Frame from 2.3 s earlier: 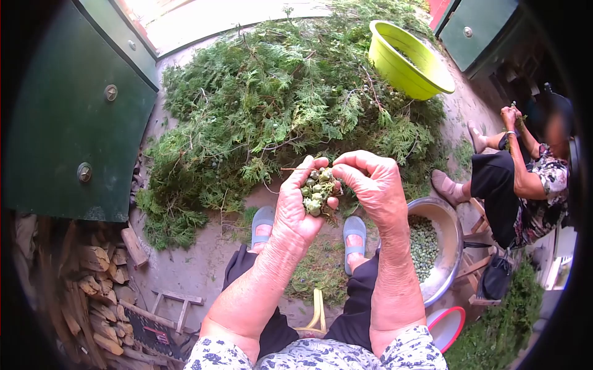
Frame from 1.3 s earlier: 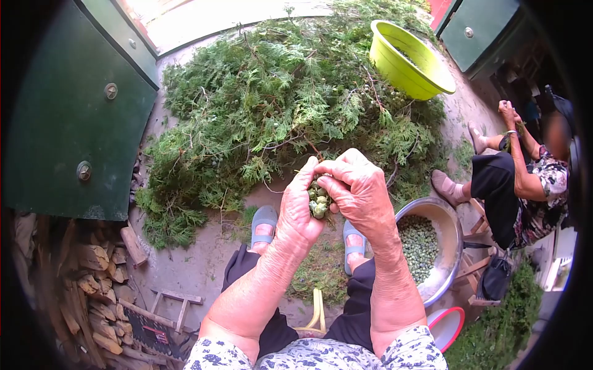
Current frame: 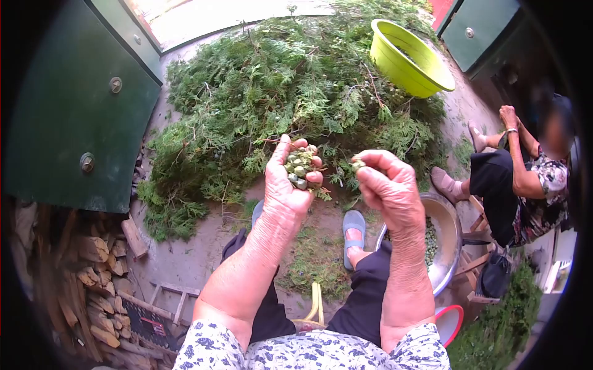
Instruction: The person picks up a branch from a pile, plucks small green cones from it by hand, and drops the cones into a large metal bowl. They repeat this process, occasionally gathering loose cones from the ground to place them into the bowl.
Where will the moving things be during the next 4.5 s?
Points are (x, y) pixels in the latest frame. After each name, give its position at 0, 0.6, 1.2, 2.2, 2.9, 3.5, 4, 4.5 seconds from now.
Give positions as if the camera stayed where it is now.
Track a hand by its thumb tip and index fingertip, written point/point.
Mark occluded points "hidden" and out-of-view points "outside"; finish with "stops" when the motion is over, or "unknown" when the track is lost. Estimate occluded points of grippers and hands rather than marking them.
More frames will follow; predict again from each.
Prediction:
handful of green cones and sprigs: (301, 167) (321, 249) (281, 300) (299, 316) (292, 311) (294, 315) stops
left hand: (282, 137)/(299, 143) (309, 217)/(324, 225) (265, 276)/(279, 282) (290, 296)/(303, 300) (281, 290)/(298, 293) (289, 293)/(304, 292) (294, 293)/(307, 292) (291, 295)/(307, 295)
right hand: (361, 171)/(358, 161) (442, 270)/(448, 260) (294, 330)/(302, 317) (312, 318)/(312, 305) (332, 310)/(331, 304) (301, 304)/(303, 295) (301, 311)/(301, 301) (354, 289)/(348, 283)

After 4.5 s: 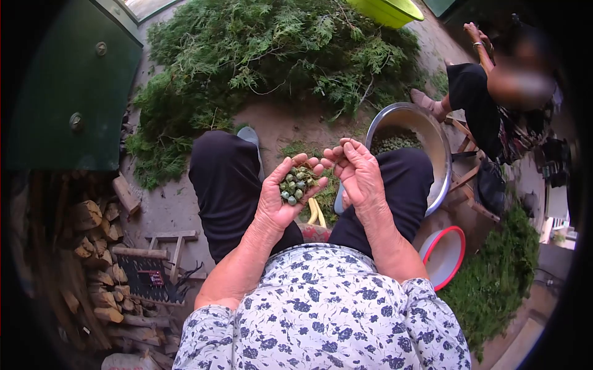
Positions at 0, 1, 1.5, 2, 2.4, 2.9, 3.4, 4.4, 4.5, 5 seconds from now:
handful of green cones and sprigs: (296, 184) (222, 81) (217, 79) (224, 75) (252, 83) (288, 158) (291, 173) (300, 186) stops
left hand: (288, 158)/(304, 157) (204, 65)/(217, 56) (198, 66)/(214, 57) (203, 61)/(219, 53) (233, 69)/(248, 61) (268, 132)/(288, 127) (271, 147)/(294, 141) (284, 154)/(306, 151) (284, 154)/(306, 152) (288, 155)/(311, 153)
right hand: (351, 144)/(343, 140) (327, 152)/(327, 150) (316, 138)/(317, 136) (320, 118)/(320, 116) (315, 83)/(311, 84) (313, 142)/(311, 125) (336, 161)/(336, 147) (318, 167)/(311, 157) (317, 165)/(312, 155) (322, 173)/(320, 160)

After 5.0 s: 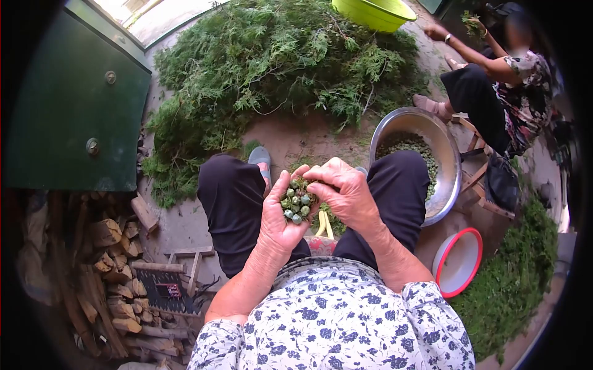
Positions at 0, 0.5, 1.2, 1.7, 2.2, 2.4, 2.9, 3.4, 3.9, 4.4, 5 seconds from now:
handful of green cones and sprigs: (297, 202) (300, 203) (301, 204) (306, 203) (312, 203) (305, 194) (337, 160) (350, 156) (362, 157) (329, 202) (309, 223)
left hand: (281, 173)/(301, 170) (284, 174)/(302, 173) (287, 176)/(304, 172) (298, 174)/(313, 172) (302, 173)/(318, 176) (297, 165)/(312, 166) (325, 140)/(339, 141) (337, 141)/(349, 145) (355, 136)/(364, 142) (325, 172)/(335, 179) (300, 194)/(312, 198)
right hand: (311, 187)/(308, 176) (318, 179)/(314, 174) (313, 183)/(310, 171) (326, 195)/(322, 181) (433, 167)/(433, 157) (453, 179)/(451, 169) (423, 168)/(423, 164) (413, 151)/(413, 150) (426, 164)/(427, 164) (439, 181)/(440, 178) (450, 173)/(451, 172)

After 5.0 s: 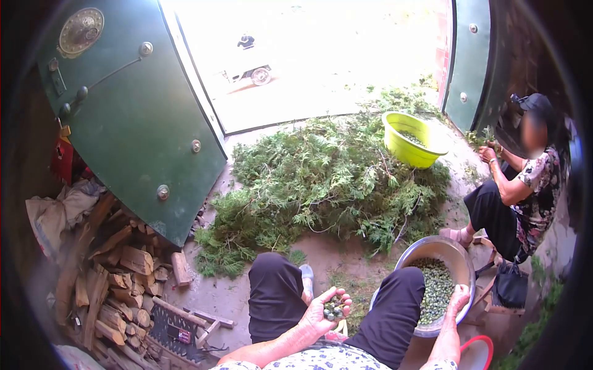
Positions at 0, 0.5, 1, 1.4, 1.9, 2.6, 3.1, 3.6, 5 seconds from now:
handful of green cones and sprigs: (334, 309) (331, 299) (335, 313) (340, 314) (338, 309) (332, 308) (330, 300) (323, 278) (329, 289)
left hand: (333, 288)/(340, 293) (332, 281)/(337, 284) (343, 297)/(346, 301) (350, 302)/(352, 302) (344, 289)/(348, 293) (340, 292)/(341, 294) (331, 281)/(338, 287) (313, 263)/(326, 261) (324, 271)/(339, 270)
right hand: (459, 287)/(460, 286) (405, 270)/(406, 263) (338, 286)/(330, 288) (345, 298)/(336, 294) (349, 291)/(346, 284) (345, 294)/(341, 287) (357, 283)/(357, 276) (348, 288)/(349, 280) (339, 295)/(336, 286)

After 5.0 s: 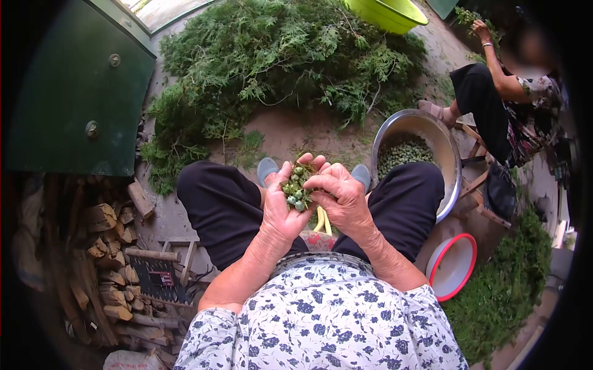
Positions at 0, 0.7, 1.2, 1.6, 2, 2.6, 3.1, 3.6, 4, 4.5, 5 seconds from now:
handful of green cones and sprigs: (298, 187) (308, 190) (310, 192) (306, 200) (309, 192) (318, 201) (311, 188) (323, 192) (321, 203) (318, 159) (308, 129)
left hand: (286, 161)/(308, 157) (297, 165)/(315, 162) (300, 168)/(314, 166) (298, 167)/(322, 166) (299, 167)/(320, 163) (318, 180)/(322, 177) (295, 163)/(318, 162) (302, 162)/(332, 165) (308, 169)/(335, 176) (312, 126)/(337, 138) (311, 108)/(321, 112)
right hand: (315, 196)/(309, 184) (329, 178)/(327, 172) (332, 175)/(329, 167) (317, 189)/(313, 180) (329, 178)/(323, 171) (332, 183)/(330, 173) (433, 154)/(433, 143) (350, 202)/(338, 163) (338, 199)/(324, 183) (336, 135)/(334, 129) (341, 103)/(337, 100)

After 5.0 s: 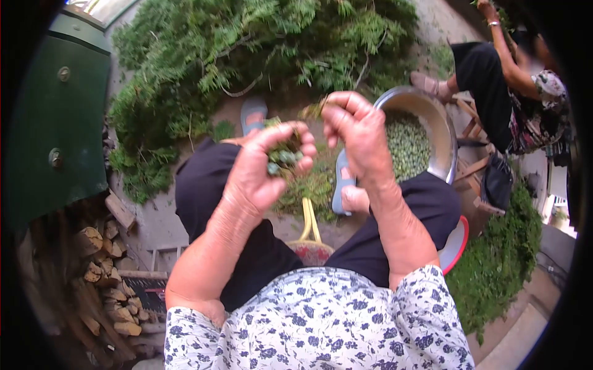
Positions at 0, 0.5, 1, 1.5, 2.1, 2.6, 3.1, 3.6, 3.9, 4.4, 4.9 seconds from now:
handful of green cones and sprigs: (284, 155) (246, 112) (226, 94) (262, 118) (297, 244) (286, 241) hidden hidden hidden hidden hidden
left hand: (285, 125)/(300, 128) (236, 87)/(256, 80) (202, 80)/(229, 71) (250, 88)/(271, 93) (291, 207)/(306, 223) (279, 213)/(293, 221) (311, 222)/(316, 222) (310, 218)/(315, 219) (309, 214)/(314, 213) (309, 216)/(311, 210) (305, 214)/(307, 207)
right hand: (328, 111)/(322, 107) (330, 169)/(328, 167) (328, 181)/(329, 178) (314, 162)/(315, 157) (310, 225)/(297, 218) (327, 227)/(318, 215) (290, 228)/(292, 216) (287, 221)/(292, 211) (289, 224)/(289, 215) (294, 219)/(296, 213) (304, 205)/(308, 206)

